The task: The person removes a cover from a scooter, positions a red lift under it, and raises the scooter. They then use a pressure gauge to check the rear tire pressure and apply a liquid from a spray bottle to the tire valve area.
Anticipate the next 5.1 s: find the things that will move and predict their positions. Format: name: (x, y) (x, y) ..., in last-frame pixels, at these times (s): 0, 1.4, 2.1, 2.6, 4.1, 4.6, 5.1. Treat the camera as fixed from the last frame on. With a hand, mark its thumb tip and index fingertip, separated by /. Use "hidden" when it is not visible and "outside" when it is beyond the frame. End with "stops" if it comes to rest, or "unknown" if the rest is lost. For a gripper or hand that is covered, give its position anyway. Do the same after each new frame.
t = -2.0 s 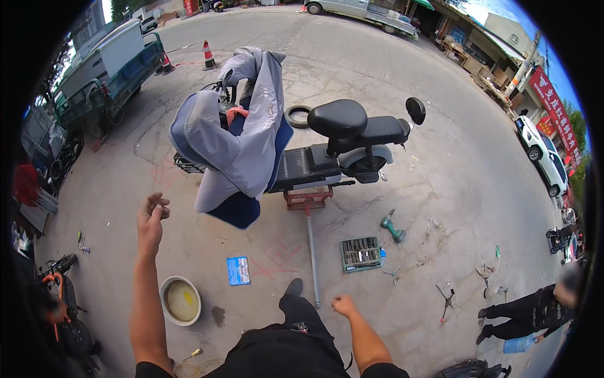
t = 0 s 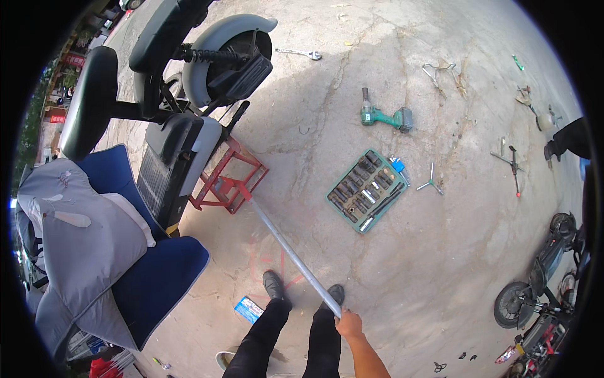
red scooter lift with long metal handle: (231, 180) (140, 230) (177, 225) (232, 245) (334, 270) (347, 223) (342, 257)
scooter with grey and blue windshield cover: hidden (32, 262) (43, 289) (43, 317) hidden hidden (39, 186)
right hand: (334, 318)/(342, 312) (132, 225)/(138, 217) (224, 304)/(218, 273) (294, 366)/(290, 345) (222, 259)/(232, 238) (231, 239)/(240, 222) (242, 251)/(253, 237)

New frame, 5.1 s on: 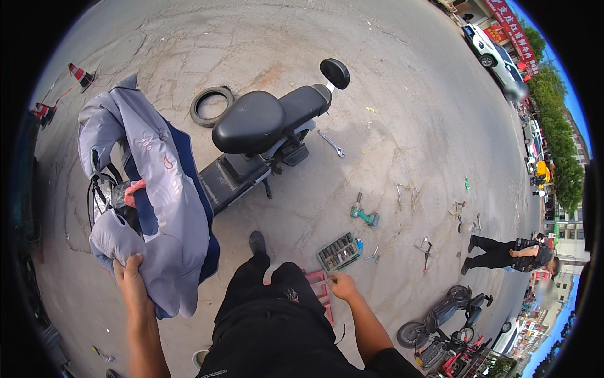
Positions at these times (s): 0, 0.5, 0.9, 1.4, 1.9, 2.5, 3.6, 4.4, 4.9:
red scooter lift with long metal handle: (319, 295) (311, 314) (311, 314) (311, 314) (312, 319) (308, 299) (349, 348) (375, 365) (383, 369)
scooter with grey and blue windshield cover: (231, 175) (279, 209) (316, 262) stops
left hand: (136, 255)/(129, 244) (167, 260)/(163, 258) (246, 282)/(231, 266) (350, 356)/(338, 350) (367, 377)/outside (352, 360)/(351, 361) outside outside outside
right hand: (328, 281)/(330, 275) (321, 355)/(323, 350) outside outside outside outside outside outside outside

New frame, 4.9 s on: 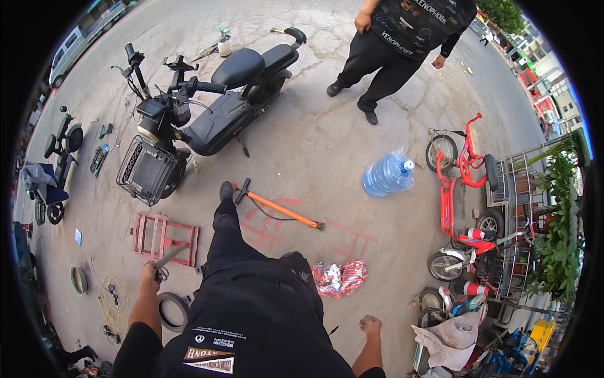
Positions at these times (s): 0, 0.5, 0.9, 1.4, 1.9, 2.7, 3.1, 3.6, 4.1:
red scooter lift with long metal handle: (165, 240) (165, 239) (166, 237) (187, 231) (225, 207) (297, 153) (317, 146) stops
left hand: (152, 263)/(153, 265) (151, 263)/(153, 267) (163, 272)/(161, 266) (197, 191)/(195, 192) (276, 117)/(270, 123) (381, 75)/(371, 80) (268, 121)/(271, 126) (212, 98)/(222, 107) (181, 90)/(184, 99)
right hand: (363, 317)/(363, 317) (360, 294)/(359, 293) (372, 272)/(371, 271) (364, 179)/(362, 180) (310, 98)/(308, 99) (368, 73)/(369, 77) (386, 95)/(389, 96) (389, 98)/(395, 95) (393, 104)/(399, 100)

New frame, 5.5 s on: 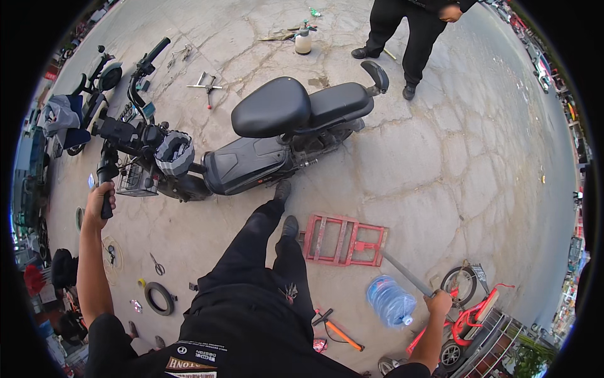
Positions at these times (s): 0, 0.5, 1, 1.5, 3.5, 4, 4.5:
red scooter lift with long metal handle: (345, 242) (345, 245) (343, 253) (334, 252) (245, 207) (216, 205) (234, 203)
black scooter with front basket: (250, 161) (251, 161) (253, 171) (244, 177) (215, 164) (197, 163) (224, 156)
left hand: (110, 183)/(111, 184) (109, 186)/(111, 188) (117, 197)/(117, 210) (116, 199)/(117, 209) (119, 192)/(120, 191) (120, 195)/(121, 189) (124, 200)/(126, 191)
right hand: (425, 298)/(435, 294) (430, 294)/(438, 289) (432, 291)/(439, 285) (428, 296)/(437, 290) (291, 238)/(295, 218) (259, 226)/(264, 210) (251, 233)/(258, 216)

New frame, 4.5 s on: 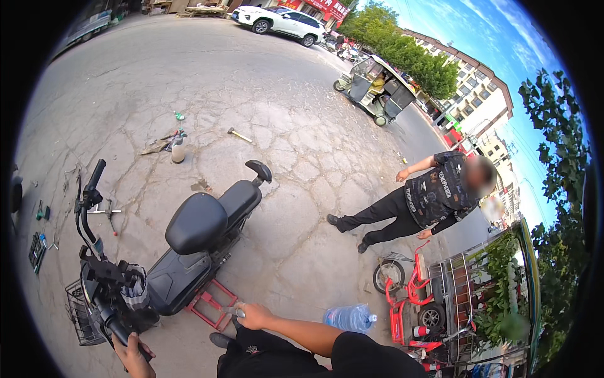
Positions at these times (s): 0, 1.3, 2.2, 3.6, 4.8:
red scooter lift with long metal handle: (213, 304) (202, 293) (227, 292) (223, 298) (258, 310)
left hand: (131, 333)/(123, 326) (118, 337)/(110, 329) (99, 362)/(97, 361) (98, 376)/(81, 360) unknown
right hand: (241, 319)/(236, 306) (267, 338)/(257, 324) (257, 335)/(255, 323) (283, 338)/(287, 335) (321, 371)/(322, 366)

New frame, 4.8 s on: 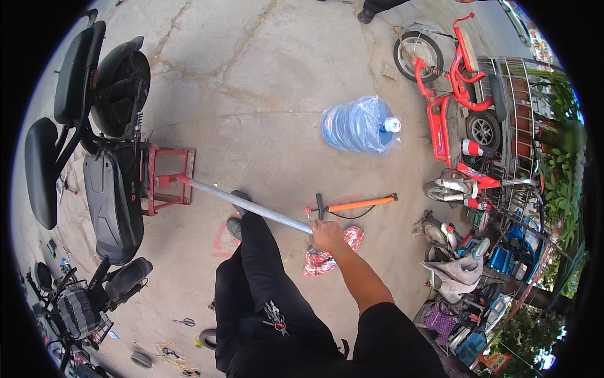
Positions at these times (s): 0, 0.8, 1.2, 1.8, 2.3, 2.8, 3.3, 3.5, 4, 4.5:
red scooter lift with long metal handle: (170, 179) (185, 180) (186, 180) (178, 180) stops
black scooter with front basket: hidden (126, 205) (133, 207) (135, 215) (122, 238) (119, 224) (129, 206) stops
right hand: (313, 236)/(313, 226) (323, 204)/(321, 200) (320, 208)/(319, 204) (340, 276)/(337, 274) (355, 272)/(352, 268) (340, 248)/(336, 244) (352, 194)/(348, 191) (359, 159)/(355, 158) (348, 99)/(349, 101) (295, 3)/(305, 0)

